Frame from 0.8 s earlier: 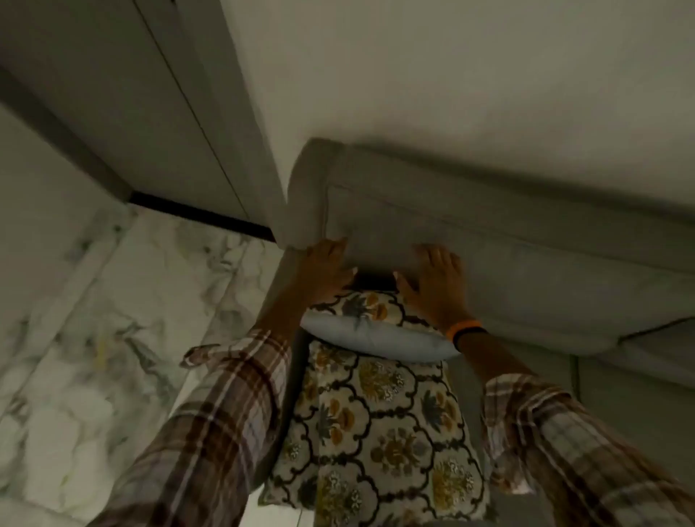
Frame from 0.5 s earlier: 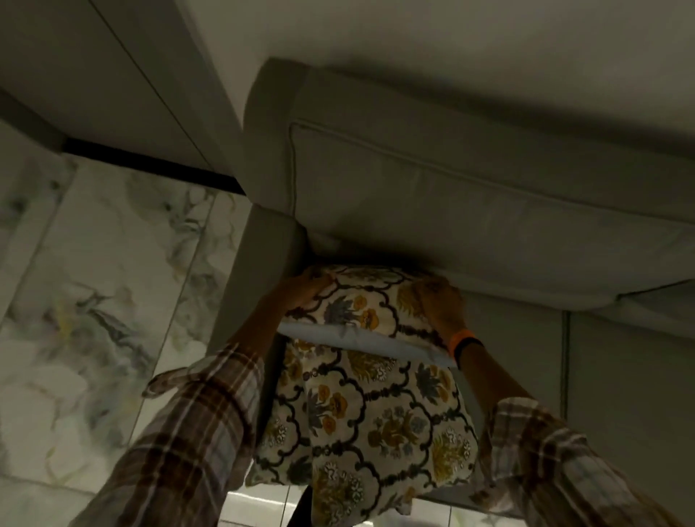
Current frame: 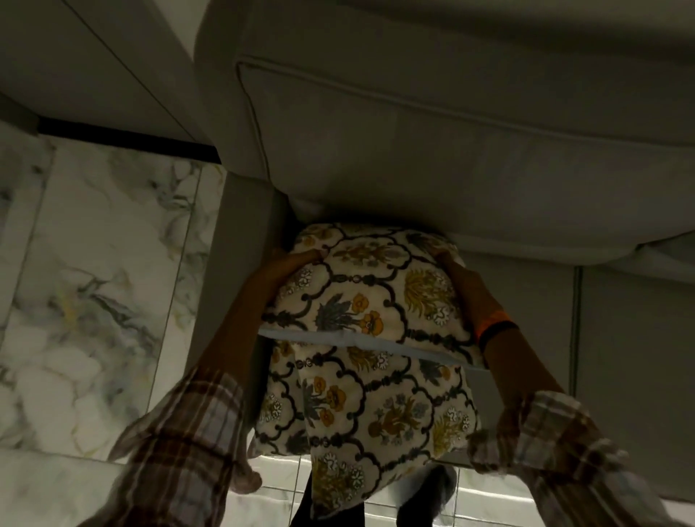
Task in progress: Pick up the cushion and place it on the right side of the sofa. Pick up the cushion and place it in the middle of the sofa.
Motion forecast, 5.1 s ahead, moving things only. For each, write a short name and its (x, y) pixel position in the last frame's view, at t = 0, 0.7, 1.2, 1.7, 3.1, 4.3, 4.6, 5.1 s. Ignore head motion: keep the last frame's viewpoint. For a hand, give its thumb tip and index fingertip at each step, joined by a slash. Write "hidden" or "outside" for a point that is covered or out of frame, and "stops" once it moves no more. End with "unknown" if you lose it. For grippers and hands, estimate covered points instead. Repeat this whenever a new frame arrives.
floral patterned cushion: (371, 291) outside outside outside hidden outside stops
floral patterned cushion: (380, 413) (380, 413) (380, 413) (380, 413) (380, 413) (562, 314) (610, 271) (582, 265)
left hand: (327, 246)/(303, 250) outside/(625, 317) outside outside (541, 356)/(531, 304) (694, 378)/outside outside outside
right hand: (436, 247)/(440, 261) outside/(690, 356) outside outside (561, 368)/(542, 357) (652, 377)/(610, 351) (669, 342)/(637, 318) (658, 332)/(612, 309)

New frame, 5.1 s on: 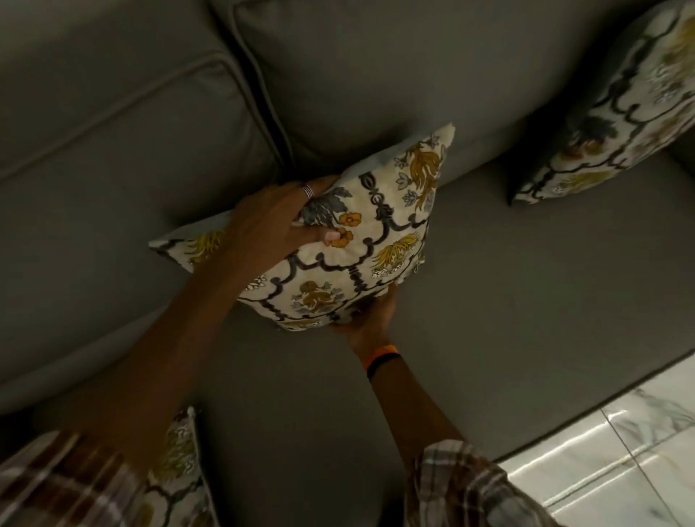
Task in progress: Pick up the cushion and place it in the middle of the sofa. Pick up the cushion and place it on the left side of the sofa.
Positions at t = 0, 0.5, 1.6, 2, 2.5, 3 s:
floral patterned cushion: (337, 241) (379, 241) stops
floral patterned cushion: (177, 478) (177, 478) (42, 518) outside outside outside
left hand: (341, 232)/(329, 175) (259, 276)/(231, 221) outside outside outside outside
right hand: (389, 278)/(356, 277) (345, 329)/(349, 329) (170, 468)/(171, 455) (114, 420)/(108, 415) (86, 440)/(95, 433) (93, 439)/(137, 398)

